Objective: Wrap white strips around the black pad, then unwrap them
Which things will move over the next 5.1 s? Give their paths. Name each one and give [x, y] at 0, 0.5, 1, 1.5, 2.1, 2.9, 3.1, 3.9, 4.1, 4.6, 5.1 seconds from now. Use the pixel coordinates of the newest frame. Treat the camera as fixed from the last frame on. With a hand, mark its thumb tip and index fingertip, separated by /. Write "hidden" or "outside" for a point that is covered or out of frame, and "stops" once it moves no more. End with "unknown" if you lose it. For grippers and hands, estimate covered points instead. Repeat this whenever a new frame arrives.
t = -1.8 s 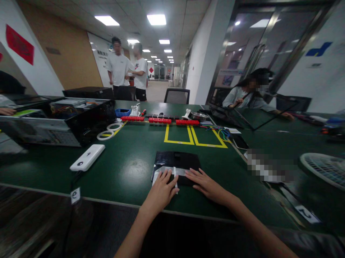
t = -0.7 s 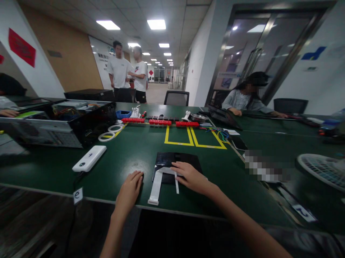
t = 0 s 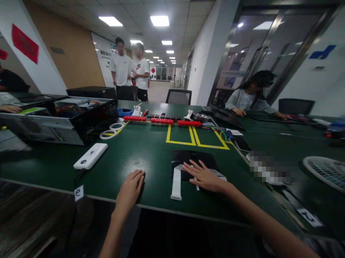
black rectangular pad: [195, 166] [228, 167] [230, 169] [230, 169] [230, 168] [187, 171] [181, 172] stops
white ribbon cable strips: [189, 170] [222, 169] [231, 163] [239, 158] [250, 153] [250, 153] [250, 153] [250, 153] [251, 154] [228, 142] [178, 175]
left hand: [143, 177]/[146, 173] [143, 177]/[146, 173] [144, 177]/[146, 173] [144, 177]/[146, 173] [143, 177]/[146, 173] [147, 180]/[148, 172] [150, 183]/[152, 173] [150, 185]/[155, 177] [150, 185]/[154, 178] [147, 181]/[151, 175] [156, 184]/[161, 175]
right hand: [190, 181]/[182, 167] [223, 181]/[215, 166] unknown

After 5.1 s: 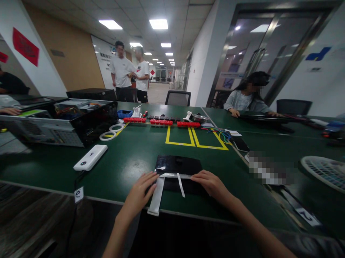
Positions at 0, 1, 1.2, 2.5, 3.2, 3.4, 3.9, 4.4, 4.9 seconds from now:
black rectangular pad: [179, 173] [177, 168] [177, 168] [178, 169] [217, 169] [227, 169] [227, 169] [228, 169] [212, 170]
white ribbon cable strips: [178, 176] [177, 172] [176, 171] [170, 172] [215, 171] [224, 171] [225, 157] [253, 153] [253, 153]
left hand: [156, 185]/[161, 176] [175, 184]/[176, 173] [177, 189]/[179, 175] [144, 179]/[147, 175] stops
right hand: [199, 180]/[189, 180] [189, 186]/[182, 176] [189, 187]/[182, 175] [164, 188]/[159, 170] [215, 184]/[205, 168] [223, 182]/[213, 168] [234, 164]/[229, 161] [228, 166]/[227, 158] [199, 172]/[203, 160]

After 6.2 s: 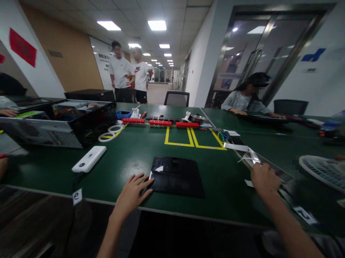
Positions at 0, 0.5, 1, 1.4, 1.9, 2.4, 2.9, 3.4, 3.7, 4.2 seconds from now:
black rectangular pad: [176, 176] [176, 176] [176, 176] [176, 176] [173, 169] [174, 169] [174, 169] [174, 169] [174, 169] [196, 168]
white ribbon cable strips: [251, 153] [210, 141] [173, 180] [173, 179] [171, 173] [170, 173] [170, 173] [170, 173] [165, 174] [189, 175]
left hand: [150, 189]/[154, 179] [147, 182]/[151, 174] [160, 191]/[163, 176] [160, 183]/[164, 177] [158, 175]/[161, 173] [158, 176]/[161, 173] [143, 174]/[145, 169] [135, 179]/[137, 175] stops
right hand: [255, 168]/[253, 167] [230, 161]/[223, 154] [190, 184]/[182, 181] [183, 196]/[177, 182] [180, 186]/[172, 175] [179, 186]/[169, 176] [181, 189]/[170, 177] [183, 174]/[174, 171] [159, 184]/[152, 173] [185, 184]/[177, 165]

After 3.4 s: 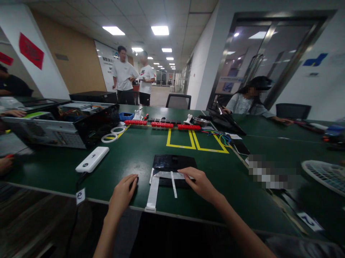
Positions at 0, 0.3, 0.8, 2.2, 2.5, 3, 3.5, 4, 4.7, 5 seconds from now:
black rectangular pad: [175, 171] [175, 171] [198, 170] [230, 173] [230, 173] [228, 173] [192, 173] [179, 176] [181, 173] [181, 173]
white ribbon cable strips: [172, 175] [167, 176] [191, 176] [239, 161] [245, 154] [249, 156] stops
left hand: [137, 180]/[139, 176] [137, 180]/[139, 176] [137, 180]/[139, 176] [138, 180]/[139, 177] [137, 180]/[139, 177] [138, 180]/[139, 177] [151, 183]/[152, 176] [158, 191]/[159, 177] stops
right hand: [184, 176]/[176, 173] [161, 185]/[154, 175] [186, 186]/[179, 167] [274, 177]/[265, 172] [276, 173]/[274, 172] [223, 174]/[222, 167] [183, 177]/[186, 165] [175, 181]/[175, 168] [261, 175]/[252, 163] [261, 173]/[254, 161]

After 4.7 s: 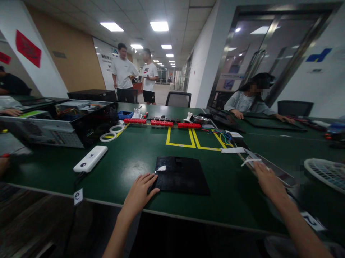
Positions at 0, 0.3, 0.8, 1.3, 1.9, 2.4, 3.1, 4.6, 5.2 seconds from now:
black rectangular pad: [180, 174] [180, 174] [180, 174] [180, 174] [180, 174] [180, 174] [180, 174] [227, 170] [229, 170]
white ribbon cable strips: [250, 154] [250, 155] [227, 142] [178, 173] [177, 175] [177, 175] [176, 176] [224, 173] [226, 172]
left hand: [158, 188]/[159, 176] [158, 188]/[159, 176] [158, 183]/[158, 173] [163, 185]/[166, 174] [183, 200]/[180, 178] [184, 202]/[178, 179] [144, 177]/[147, 173] [141, 180]/[143, 175] [141, 180]/[143, 175]
right hand: [263, 174]/[253, 162] [263, 173]/[256, 160] [252, 162]/[242, 148] [202, 183]/[183, 176] [193, 185]/[180, 181] [193, 186]/[183, 177] [204, 178]/[194, 172] [217, 183]/[209, 162] [233, 176]/[224, 163]

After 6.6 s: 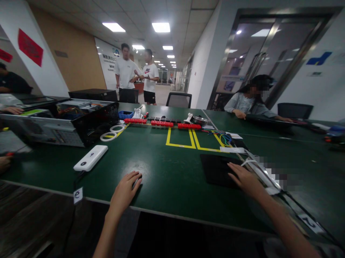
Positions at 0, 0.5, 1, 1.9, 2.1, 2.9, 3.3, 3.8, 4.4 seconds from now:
black rectangular pad: [227, 171] [215, 170] [180, 173] [174, 173] stops
white ribbon cable strips: [250, 157] [250, 157] [250, 157] [252, 157] [252, 158] [190, 146] [172, 175] stops
left hand: [141, 179]/[142, 175] [141, 180]/[142, 175] [153, 185]/[155, 175] [156, 189]/[157, 176] [156, 189]/[157, 175] [135, 171]/[143, 166] [153, 181]/[157, 174] [172, 196]/[173, 180] [171, 196]/[172, 183]
right hand: [232, 173]/[228, 165] [210, 172]/[209, 164] [175, 177]/[175, 165] [265, 173]/[267, 175] [268, 175]/[267, 180] [217, 163]/[210, 156] [194, 180]/[182, 176] [189, 182]/[179, 179] [188, 197]/[182, 181]

